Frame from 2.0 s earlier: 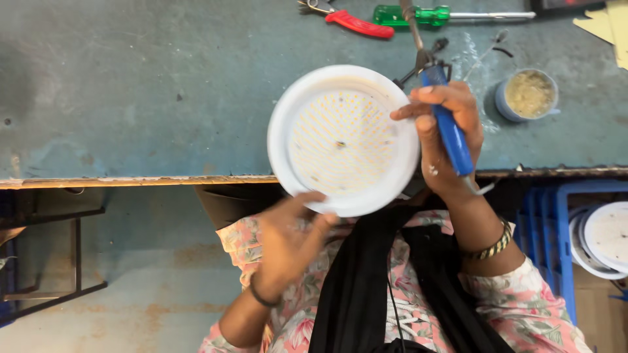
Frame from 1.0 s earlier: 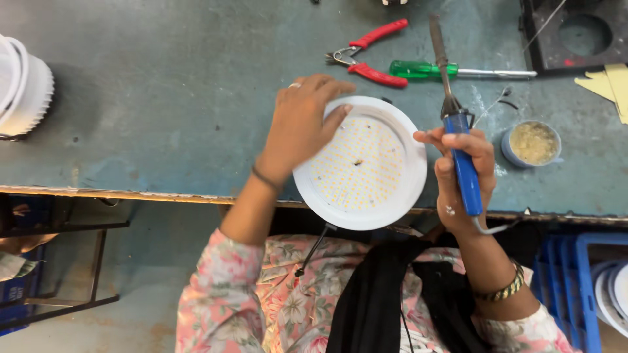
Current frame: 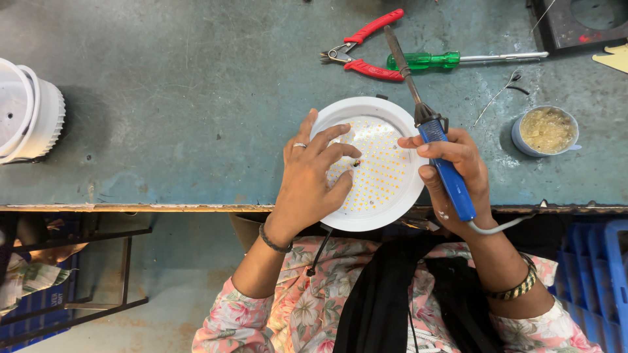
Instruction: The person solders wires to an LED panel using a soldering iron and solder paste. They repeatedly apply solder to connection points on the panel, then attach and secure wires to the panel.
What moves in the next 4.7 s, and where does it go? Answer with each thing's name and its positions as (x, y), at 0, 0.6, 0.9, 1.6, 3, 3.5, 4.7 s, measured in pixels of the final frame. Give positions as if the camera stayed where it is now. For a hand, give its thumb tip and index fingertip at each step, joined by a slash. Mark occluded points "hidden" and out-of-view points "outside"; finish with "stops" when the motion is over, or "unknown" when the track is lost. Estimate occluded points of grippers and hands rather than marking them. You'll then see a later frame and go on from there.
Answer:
left hand: (345, 174)/(356, 157) (350, 183)/(353, 174) (350, 179)/(353, 172) (343, 168)/(350, 155) (340, 168)/(348, 158) (351, 167)/(349, 163) (350, 168)/(347, 166)

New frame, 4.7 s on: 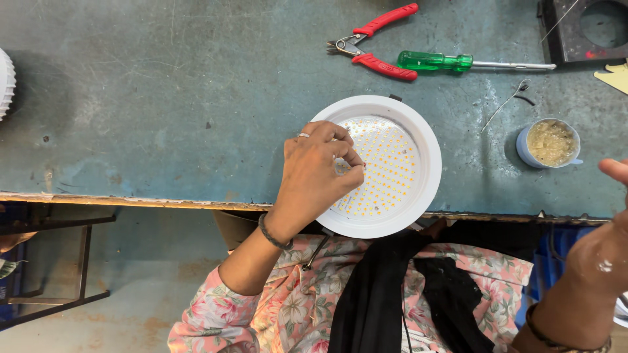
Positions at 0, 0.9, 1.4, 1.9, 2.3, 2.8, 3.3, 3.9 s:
blue soldering iron: hidden hidden hidden hidden outside outside (514, 132) (448, 132)
round white LED panel: (371, 167) (368, 166) (353, 158) (356, 152) (379, 163) (387, 167) (393, 176) (384, 174)
small blue cup of solder paste: (549, 143) (549, 143) (549, 143) (549, 143) (549, 143) (556, 140) (437, 181) (384, 174)
left hand: (356, 173)/(353, 170) (358, 154)/(349, 155) (346, 157)/(338, 147) (348, 152)/(341, 147) (360, 167)/(364, 162) (379, 173)/(376, 170) (382, 180)/(381, 174) (377, 176)/(372, 171)

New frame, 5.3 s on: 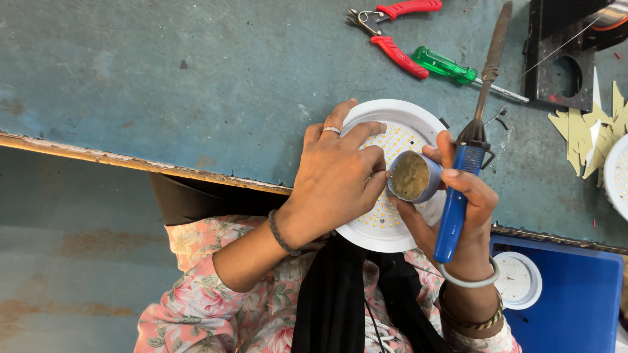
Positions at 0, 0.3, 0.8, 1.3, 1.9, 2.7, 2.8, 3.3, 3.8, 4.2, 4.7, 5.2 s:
blue soldering iron: (470, 152) (471, 154) (467, 156) (471, 155) (615, 180) (618, 196) (619, 215) (516, 224) (511, 216) (504, 216) (545, 231) (581, 183)
small blue cup of solder paste: (413, 177) (414, 179) (410, 179) (412, 179) (507, 181) (543, 192) stops
right hand: (391, 199)/(450, 177) (391, 200)/(449, 179) (390, 202)/(447, 181) (392, 201)/(450, 180) (475, 202)/(586, 201) (543, 203)/(603, 201) (573, 226)/(612, 209) (550, 225)/(548, 220) (541, 211)/(533, 207) (524, 211)/(521, 208) (589, 242)/(585, 238) (613, 177)/(600, 180)

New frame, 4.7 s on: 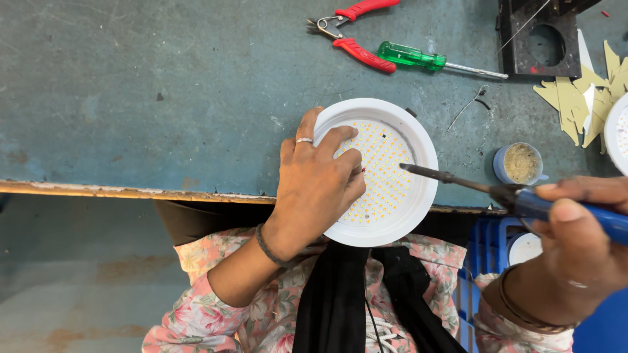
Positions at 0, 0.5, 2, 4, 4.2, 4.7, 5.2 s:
blue soldering iron: (528, 203) (561, 148) (472, 191) hidden hidden hidden hidden
round white LED panel: (365, 172) (358, 178) (365, 171) outside hidden hidden hidden
left hand: (356, 174)/(350, 168) (356, 179)/(349, 171) (359, 174)/(355, 166) outside outside unknown
right hand: (572, 208)/(570, 204) (592, 137)/(580, 142) (488, 181)/(490, 173) unknown

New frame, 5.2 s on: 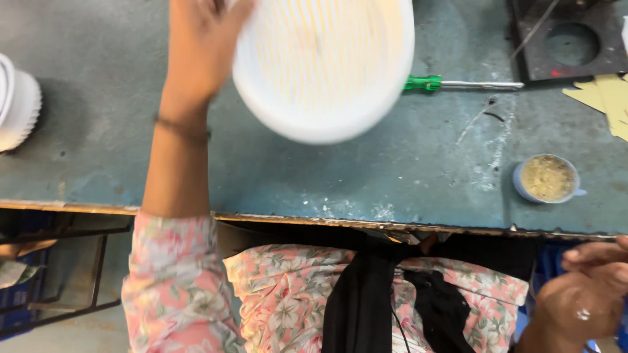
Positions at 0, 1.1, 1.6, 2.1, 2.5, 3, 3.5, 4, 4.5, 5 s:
blue soldering iron: hidden (436, 181) (433, 181) (433, 180) (433, 181) (433, 180) (440, 183) (609, 198) outside (549, 162)
round white LED panel: hidden (368, 191) (365, 189) (358, 188) (360, 188) (363, 189) (364, 187) (367, 187) (420, 142) (421, 183)
small blue cup of solder paste: (546, 178) (546, 178) (546, 178) (546, 178) (546, 178) (546, 178) (546, 178) (546, 178) (584, 180) (465, 202)
right hand: (621, 265)/outside (393, 217)/(427, 194) (393, 216)/(425, 193) (394, 215)/(423, 193) (393, 216)/(422, 194) (393, 214)/(423, 194) (400, 219)/(434, 199) (506, 193)/(606, 176) (536, 197)/(615, 164) (448, 229)/(521, 189)

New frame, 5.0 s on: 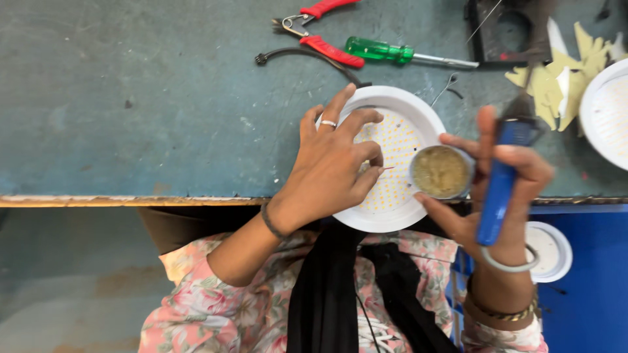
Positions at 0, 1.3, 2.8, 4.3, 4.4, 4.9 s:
blue soldering iron: (516, 132) (465, 127) (568, 158) (488, 181) (487, 181) (476, 186)
small blue cup of solder paste: (441, 172) (409, 167) (498, 151) stops
left hand: (377, 172)/(372, 167) (380, 169)/(373, 164) (368, 167)/(360, 166) stops
right hand: (418, 199)/(496, 157) (397, 193)/(450, 150) (499, 184)/(553, 178) (516, 172)/(507, 178) (512, 172)/(504, 176) (486, 179)/(488, 180)

